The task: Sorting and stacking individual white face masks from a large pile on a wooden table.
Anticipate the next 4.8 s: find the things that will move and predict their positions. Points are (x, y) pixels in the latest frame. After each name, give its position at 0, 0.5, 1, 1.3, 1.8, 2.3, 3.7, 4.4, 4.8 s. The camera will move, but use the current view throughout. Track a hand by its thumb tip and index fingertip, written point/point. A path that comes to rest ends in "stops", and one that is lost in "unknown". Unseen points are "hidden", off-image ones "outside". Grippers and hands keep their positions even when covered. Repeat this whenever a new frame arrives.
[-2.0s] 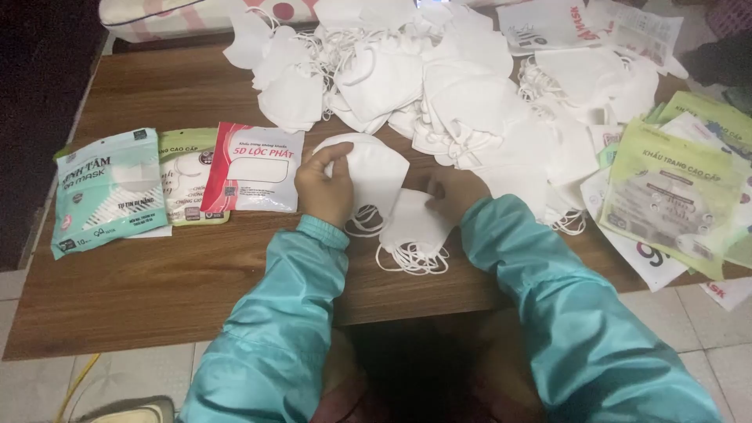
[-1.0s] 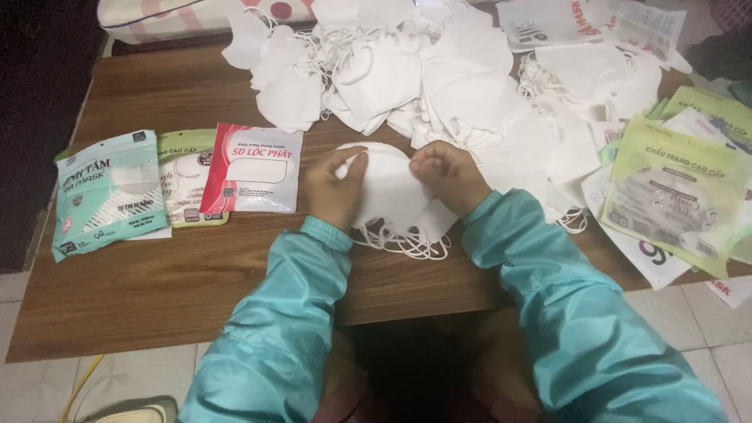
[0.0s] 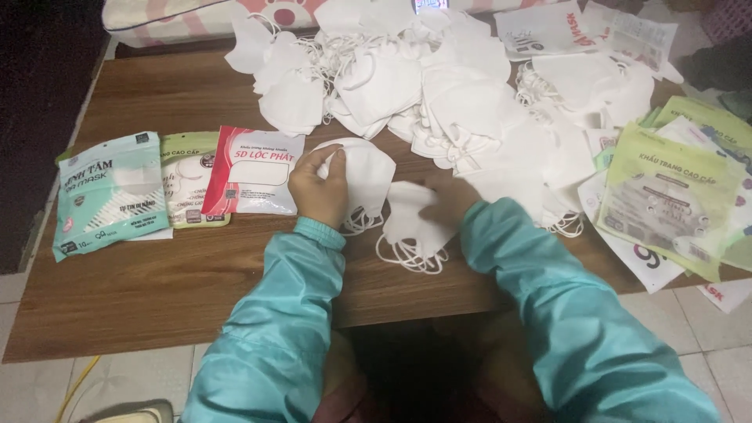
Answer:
stack of white face masks: (362, 176) (394, 192) (404, 203) (396, 202) (391, 199) (397, 197) (400, 205) (394, 193) (391, 194)
small bunch of white face masks: (415, 217) (478, 191) stops
white face mask: hidden hidden (477, 175) (475, 173) (408, 193) hidden hidden hidden hidden
left hand: (338, 153)/(340, 147) (369, 165)/(370, 160) (380, 174)/(384, 170) (378, 171)/(383, 166) (358, 155)/(368, 153) (367, 166)/(370, 150) (393, 166)/(392, 160) (363, 165)/(376, 155) (364, 167)/(377, 157)
right hand: (417, 208)/(421, 187) (507, 165)/(506, 150) (503, 172)/(509, 158) (499, 167)/(502, 155) (423, 185)/(424, 167) (420, 185)/(423, 156) (421, 175)/(419, 170) (493, 181)/(502, 161) (480, 172)/(482, 160)

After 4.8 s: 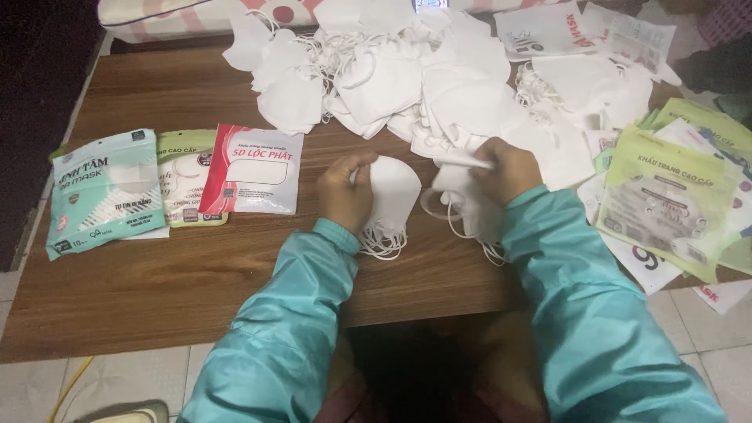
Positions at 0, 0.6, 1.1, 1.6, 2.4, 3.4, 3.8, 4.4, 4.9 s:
white face mask: (461, 170) (404, 194) hidden hidden hidden hidden hidden hidden hidden
white face mask: hidden hidden (474, 178) (456, 173) (385, 169) hidden hidden hidden hidden
white face mask: hidden hidden hidden hidden (482, 197) (481, 194) (455, 183) (407, 192) hidden
left hand: (363, 167)/(376, 157) (381, 172)/(381, 168) (355, 163)/(354, 160) (352, 160)/(351, 159) (358, 151)/(365, 147) (366, 156)/(374, 153) (366, 157)/(373, 153) (376, 161)/(380, 156) (360, 152)/(365, 148)
right hand: (478, 172)/(481, 160) (403, 194)/(407, 171) (491, 182)/(506, 157) (471, 160)/(476, 152) (483, 178)/(487, 158) (506, 180)/(505, 170) (473, 164)/(472, 154) (422, 180)/(423, 174) (491, 185)/(493, 175)

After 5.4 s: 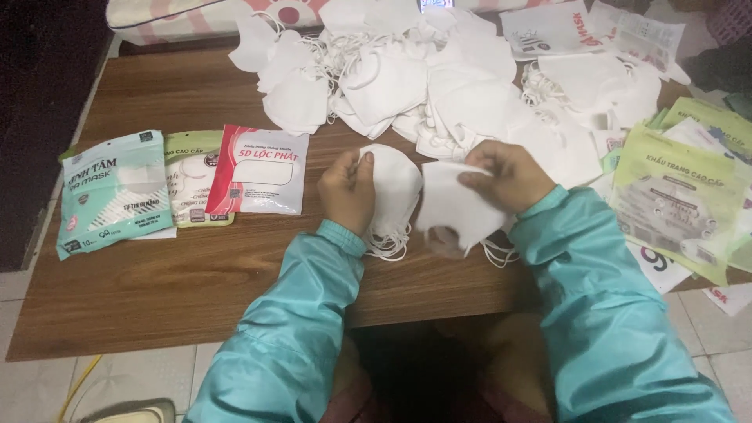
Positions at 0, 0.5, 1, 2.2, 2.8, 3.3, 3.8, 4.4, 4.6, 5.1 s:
stack of white face masks: (394, 188) (407, 203) (404, 194) (392, 202) (409, 198) (408, 202) (393, 193) (404, 200) (402, 199) (392, 200)
white face mask: (458, 200) (421, 205) hidden hidden hidden hidden hidden hidden hidden hidden
white face mask: hidden hidden (481, 199) (449, 183) (418, 195) hidden hidden hidden hidden hidden
white face mask: hidden hidden hidden hidden hidden hidden (438, 164) (409, 195) hidden hidden
left hand: (363, 153)/(367, 151) (393, 168)/(397, 162) (372, 162)/(376, 156) (385, 168)/(386, 164) (372, 162)/(380, 161) (380, 163)/(384, 165) (355, 160)/(362, 164) (371, 159)/(375, 163) (375, 170)/(373, 160) (363, 173)/(365, 164)
right hand: (463, 179)/(462, 167) (425, 186)/(427, 180) (487, 189)/(483, 171) (470, 158)/(472, 151) (445, 168)/(436, 172) (439, 178)/(427, 171) (481, 147)/(468, 138) (444, 166)/(429, 162) (438, 173)/(430, 168) (508, 187)/(511, 176)

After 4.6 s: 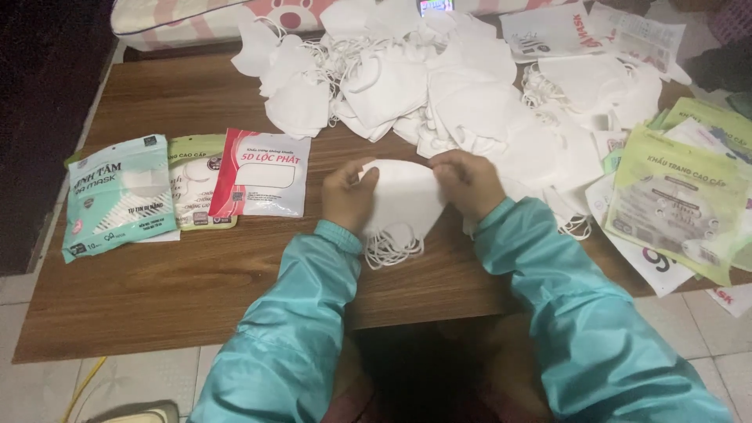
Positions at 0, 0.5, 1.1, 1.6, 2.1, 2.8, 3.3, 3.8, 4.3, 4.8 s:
stack of white face masks: (403, 200) (393, 201) (394, 195) (407, 207) (362, 159) (373, 170) (378, 175) (360, 176) (390, 194) (373, 185)
white face mask: hidden (484, 198) (460, 186) (425, 207) hidden hidden hidden hidden hidden hidden
small bunch of white face masks: hidden hidden hidden hidden (372, 227) (421, 202) stops
white face mask: hidden hidden hidden hidden hidden hidden (432, 186) (432, 162) (395, 193) hidden
left hand: (376, 170)/(374, 161) (364, 173)/(366, 165) (366, 162)/(372, 158) (391, 164)/(402, 162) (301, 140)/(309, 127) (317, 145)/(325, 135) (328, 147)/(337, 142) (328, 152)/(335, 147) (359, 157)/(365, 155) (342, 159)/(341, 140)
right hand: (439, 174)/(430, 169) (508, 187)/(511, 177) (480, 164)/(485, 157) (439, 179)/(439, 173) (398, 197)/(400, 181) (426, 192)/(430, 162) (432, 193)/(449, 168) (458, 144)/(460, 138) (409, 178)/(410, 176) (437, 198)/(452, 168)

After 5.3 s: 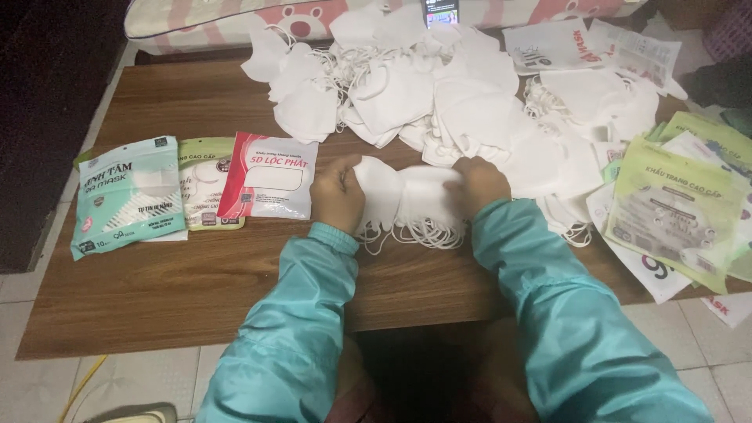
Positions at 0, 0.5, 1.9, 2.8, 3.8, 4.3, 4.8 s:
stack of white face masks: (375, 192) (396, 194) (365, 184) (392, 199) (387, 193) (368, 180) (368, 176)
small bunch of white face masks: (428, 202) (428, 202) (428, 202) (428, 202) (428, 202) (423, 204) (429, 181)
white face mask: (428, 192) (401, 192) hidden hidden hidden hidden hidden
white face mask: hidden hidden (434, 175) (396, 198) hidden hidden hidden
left hand: (347, 173)/(358, 161) (374, 162)/(365, 160) (336, 166)/(347, 155) (353, 167)/(357, 167) (357, 167)/(352, 165) (335, 159)/(333, 151) (334, 154)/(332, 144)
right hand: (448, 181)/(455, 171) (414, 183)/(414, 176) (457, 164)/(465, 157) (425, 192)/(428, 181) (432, 180)/(436, 177) (426, 216)/(447, 172) (443, 195)/(458, 166)

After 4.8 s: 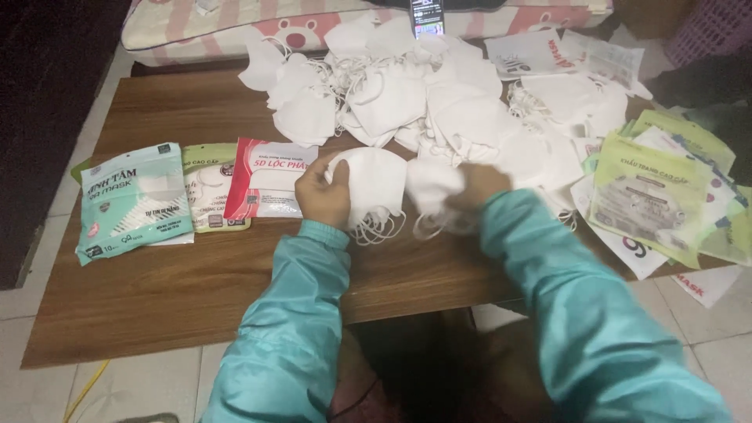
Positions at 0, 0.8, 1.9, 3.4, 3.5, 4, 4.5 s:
stack of white face masks: (374, 182) (379, 188) (433, 220) (436, 208) (436, 206) (415, 212) (414, 211)
small bunch of white face masks: (436, 188) (479, 132) hidden hidden hidden hidden hidden
left hand: (341, 162)/(338, 153) (356, 165)/(357, 153) (411, 193)/(408, 190) (398, 193)/(401, 190) (401, 192)/(403, 189) (340, 167)/(345, 160) (334, 164)/(337, 158)
right hand: (445, 199)/(459, 171) (489, 145)/(500, 130) (448, 212)/(453, 202) (449, 207)/(452, 190) (448, 207)/(450, 189) (430, 203)/(444, 181) (434, 210)/(442, 193)

